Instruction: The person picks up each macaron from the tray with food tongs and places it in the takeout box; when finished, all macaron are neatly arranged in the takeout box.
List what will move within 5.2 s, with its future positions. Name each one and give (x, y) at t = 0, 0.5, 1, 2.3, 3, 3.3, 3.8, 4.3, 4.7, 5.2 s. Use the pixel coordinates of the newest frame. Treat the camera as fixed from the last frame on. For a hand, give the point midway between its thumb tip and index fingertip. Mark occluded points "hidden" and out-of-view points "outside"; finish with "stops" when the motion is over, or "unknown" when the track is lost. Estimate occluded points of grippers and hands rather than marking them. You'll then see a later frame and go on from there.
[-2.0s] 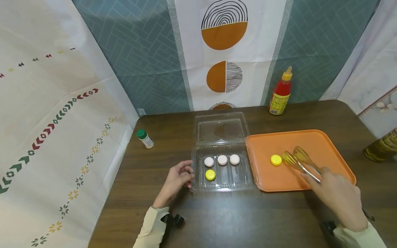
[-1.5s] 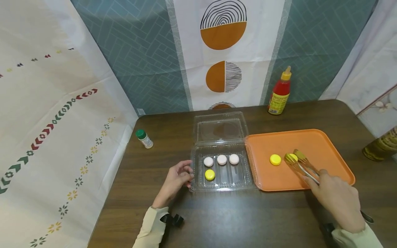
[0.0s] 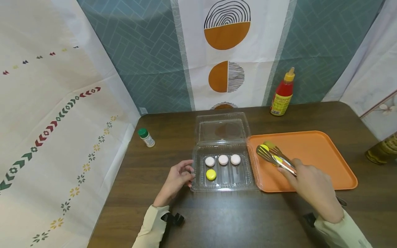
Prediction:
metal food tongs: (289, 167) (276, 166) (261, 172) (253, 172) (266, 169) (278, 169) (293, 170) (303, 175) stops
yellow macaron: (263, 149) (250, 151) (232, 162) (224, 174) stops
right hand: (285, 169) (271, 170) (256, 175) (249, 179) (262, 172) (272, 172) (286, 172) (298, 178) stops

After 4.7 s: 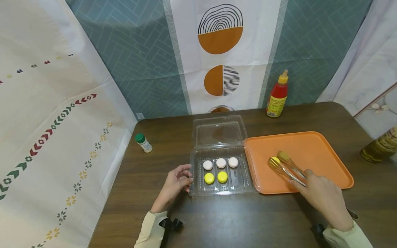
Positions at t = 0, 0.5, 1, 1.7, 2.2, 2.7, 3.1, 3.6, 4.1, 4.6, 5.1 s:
metal food tongs: (301, 178) (299, 176) (293, 172) (279, 170) (267, 169) (259, 169) (257, 170) (259, 170) (260, 161) (267, 150) (289, 139)
yellow macaron: (274, 162) (274, 160) (267, 154) (248, 154) (237, 163) (235, 172) (235, 174) stops
right hand: (296, 180) (296, 182) (289, 176) (273, 173) (263, 173) (258, 177) (256, 177) (255, 175) (254, 163) (266, 154) (288, 143)

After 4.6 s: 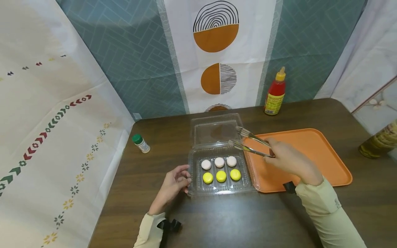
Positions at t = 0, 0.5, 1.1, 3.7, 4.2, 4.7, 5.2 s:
metal food tongs: (264, 149) (287, 137) (312, 137) (346, 150) (354, 157) stops
left hand: (189, 174) (189, 174) (188, 174) (189, 175) (188, 174) (184, 157) (189, 150)
right hand: (264, 153) (285, 141) (310, 142) (338, 149) (293, 133) (262, 133) (245, 140)

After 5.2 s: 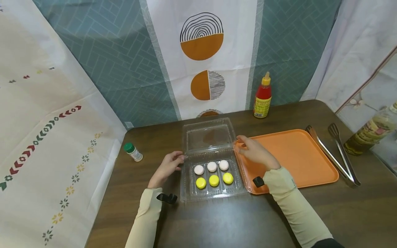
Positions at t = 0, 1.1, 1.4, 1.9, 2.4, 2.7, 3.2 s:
clear plastic takeout box: (213, 163) (213, 163) (212, 164) (213, 169) stops
left hand: (181, 156) (183, 155) (180, 156) (176, 165) (177, 181) (178, 185) (179, 184)
right hand: (235, 143) (236, 146) (239, 148) (241, 154) (244, 165) (246, 177) (249, 189)

